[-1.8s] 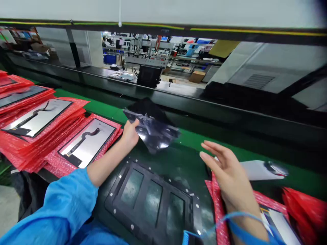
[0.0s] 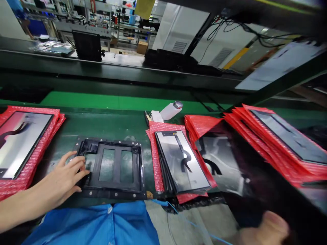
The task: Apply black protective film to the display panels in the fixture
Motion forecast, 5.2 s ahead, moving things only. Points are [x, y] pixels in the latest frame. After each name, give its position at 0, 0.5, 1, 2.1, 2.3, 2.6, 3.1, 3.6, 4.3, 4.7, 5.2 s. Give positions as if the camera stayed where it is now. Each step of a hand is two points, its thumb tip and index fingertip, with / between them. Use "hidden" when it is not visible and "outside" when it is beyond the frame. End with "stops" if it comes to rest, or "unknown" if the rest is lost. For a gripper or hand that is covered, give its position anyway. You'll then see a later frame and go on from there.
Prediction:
black-faced display panel with silver back: hidden hidden [122, 173] [114, 169] [113, 170] [115, 171] [118, 169] [108, 166] [104, 172] [104, 166] [105, 166]
left hand: [82, 184]/[91, 175] [84, 189]/[90, 171] [81, 169]/[85, 150] [81, 167]/[83, 150] [77, 162]/[79, 146] [75, 163]/[81, 149] [77, 178]/[83, 152] [79, 167]/[84, 152] [87, 155]/[89, 140] [78, 167]/[83, 148] [75, 176]/[82, 156]

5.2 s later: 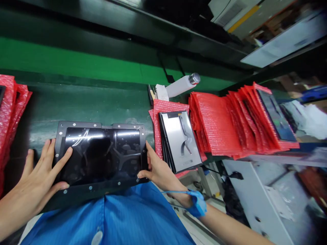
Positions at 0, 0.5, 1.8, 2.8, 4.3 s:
black-faced display panel with silver back: [101, 154] [97, 146] [107, 150] [114, 148] outside
thin black plastic frame: [173, 69] [173, 69] [173, 69] [173, 69] [134, 55]
left hand: [65, 173]/[71, 151] [62, 175]/[65, 152] [67, 177]/[66, 151] [71, 176]/[59, 152] [113, 62]/[108, 55]
right hand: [138, 172]/[145, 140] [143, 161]/[141, 143] [135, 152]/[139, 128] [113, 129]/[106, 119] [182, 164]/[190, 150]

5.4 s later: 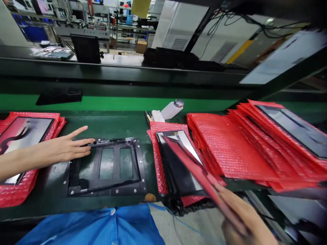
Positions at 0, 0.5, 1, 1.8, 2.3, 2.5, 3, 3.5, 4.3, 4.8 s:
black-faced display panel with silver back: hidden hidden [144, 165] [99, 165] [100, 166] [99, 167] [99, 165] [103, 163] [106, 161] [103, 160]
thin black plastic frame: [105, 165] [103, 163] [91, 166] hidden hidden hidden hidden hidden hidden hidden
left hand: [74, 149]/[94, 157] [79, 149]/[101, 157] [61, 158]/[76, 153] [78, 168]/[82, 151] [74, 166]/[79, 151] [73, 166]/[80, 151] [77, 174]/[81, 153] [78, 181]/[82, 153] [89, 162]/[85, 143] [91, 160]/[86, 139]

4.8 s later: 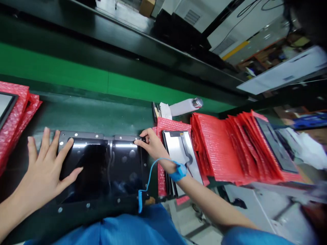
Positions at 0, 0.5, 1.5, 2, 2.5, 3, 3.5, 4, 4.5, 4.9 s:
black-faced display panel with silver back: [102, 170] [102, 168] [108, 172] [108, 171] [102, 181] [97, 185] [106, 197] [99, 66] [59, 72] [59, 72]
bunch of red bubble-wrap sleeves: [18, 122] [18, 122] [18, 122] [18, 122] [18, 122] [18, 122] [18, 122] [18, 122] [18, 122] outside
left hand: [83, 168]/[75, 137] [55, 194]/[64, 163] [70, 190]/[61, 161] [60, 184]/[63, 161] [65, 193]/[58, 164] [73, 221]/[55, 171] [66, 198]/[60, 177] [81, 49]/[78, 50] outside outside
right hand: [136, 140]/[142, 135] [145, 191]/[146, 162] [143, 176]/[147, 159] [141, 172]/[147, 158] [121, 149]/[111, 137] [118, 147]/[109, 142] [119, 149]/[118, 145] [169, 153]/[166, 137] [112, 183]/[105, 165] outside/[2, 164]

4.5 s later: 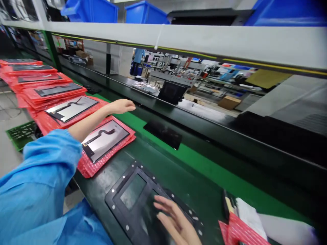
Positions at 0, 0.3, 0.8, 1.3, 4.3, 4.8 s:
batch of silver-backed display panels: [105, 140] [105, 140] [108, 143] [126, 139] hidden hidden
bunch of red bubble-wrap sleeves: [105, 148] [104, 147] [107, 151] [123, 148] outside [47, 167]
left hand: [134, 109]/[133, 108] [85, 136]/[82, 137] [91, 139]/[89, 140] [104, 135]/[102, 127] outside unknown
right hand: [162, 213]/[158, 198] [117, 152]/[117, 153] [115, 145]/[115, 146] [133, 142]/[134, 138] unknown

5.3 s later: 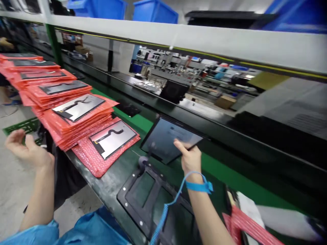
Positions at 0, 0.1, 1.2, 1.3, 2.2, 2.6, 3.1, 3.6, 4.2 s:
batch of silver-backed display panels: [171, 140] [172, 140] [157, 131] stops
left hand: [43, 125]/[35, 118] [111, 123]/[102, 110] [153, 126]/[148, 124] stops
right hand: [174, 140]/[177, 141] [176, 141]/[178, 142] [170, 155]/[169, 148] [177, 148]/[175, 142] [173, 149]/[171, 150] [175, 140]/[173, 139] [180, 147]/[178, 147] [177, 141]/[175, 141] [182, 143]/[182, 141]

